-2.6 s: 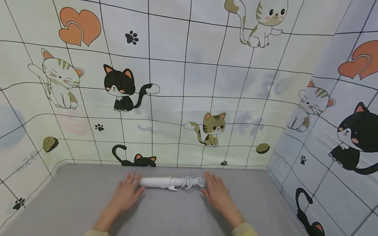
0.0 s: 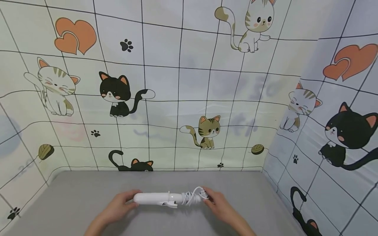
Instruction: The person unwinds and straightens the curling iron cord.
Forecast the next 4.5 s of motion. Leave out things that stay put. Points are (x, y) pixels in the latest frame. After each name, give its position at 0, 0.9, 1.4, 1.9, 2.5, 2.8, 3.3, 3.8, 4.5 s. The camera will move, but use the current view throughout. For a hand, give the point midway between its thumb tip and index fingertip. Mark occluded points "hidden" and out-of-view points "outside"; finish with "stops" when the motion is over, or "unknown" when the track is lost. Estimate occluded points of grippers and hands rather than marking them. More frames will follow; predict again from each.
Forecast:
right hand: (203, 194) (206, 191) (206, 191) (206, 190) (206, 191) (207, 191) (208, 188) (213, 186) (207, 191)

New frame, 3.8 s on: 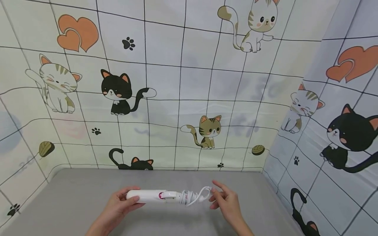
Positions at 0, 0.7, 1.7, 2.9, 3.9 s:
left hand: (143, 194) (143, 194) (140, 195) (136, 192) (137, 194)
right hand: (214, 185) (207, 191) (209, 198) (222, 197) (209, 194)

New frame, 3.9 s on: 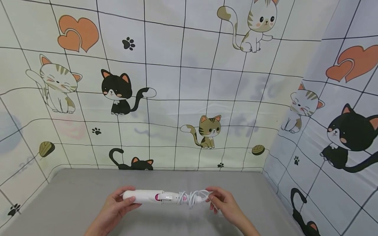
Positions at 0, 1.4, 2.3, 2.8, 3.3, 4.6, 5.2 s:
white curling iron with cord: (162, 197) (158, 194) (159, 194) (157, 192) (154, 191) (156, 195) (154, 195)
left hand: (137, 194) (134, 191) (135, 192) (134, 190) (129, 190) stops
right hand: (209, 194) (223, 195) (203, 205) (212, 201) (227, 196) (208, 197) (206, 206)

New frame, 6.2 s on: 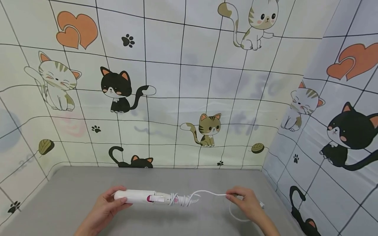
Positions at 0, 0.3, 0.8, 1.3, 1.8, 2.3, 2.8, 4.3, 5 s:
white curling iron with cord: (154, 198) (153, 194) (151, 195) (151, 194) (151, 195) (150, 196) (151, 197) (145, 195) (144, 198)
left hand: (129, 195) (128, 194) (126, 193) (125, 192) (126, 192) (123, 193) (126, 194) (118, 193) (118, 196)
right hand: (228, 196) (232, 193) (229, 202) (217, 195) (205, 197) (205, 204) (215, 194) (214, 191) (202, 181)

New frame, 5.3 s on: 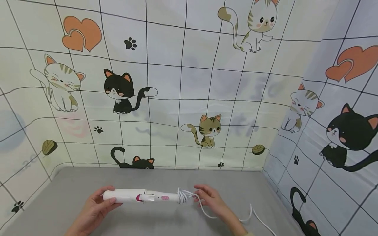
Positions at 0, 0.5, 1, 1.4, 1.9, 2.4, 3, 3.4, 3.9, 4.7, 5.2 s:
white curling iron with cord: (144, 197) (142, 198) (141, 198) (137, 195) (138, 194) (139, 195) (140, 194) (139, 195) (136, 197) stops
left hand: (117, 195) (116, 197) (114, 197) (110, 195) (111, 194) (111, 195) (113, 193) (112, 194) (107, 197) stops
right hand: (199, 189) (202, 196) (209, 189) (217, 186) (212, 189) (203, 190) (193, 199) (191, 203) (201, 190) (209, 186) (204, 183)

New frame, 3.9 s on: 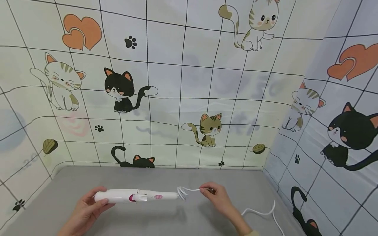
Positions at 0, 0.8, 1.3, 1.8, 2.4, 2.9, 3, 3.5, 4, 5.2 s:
right hand: (202, 189) (209, 185) (205, 182) (192, 182) (189, 190) (198, 183) (203, 181) (209, 180) (204, 182) (185, 190)

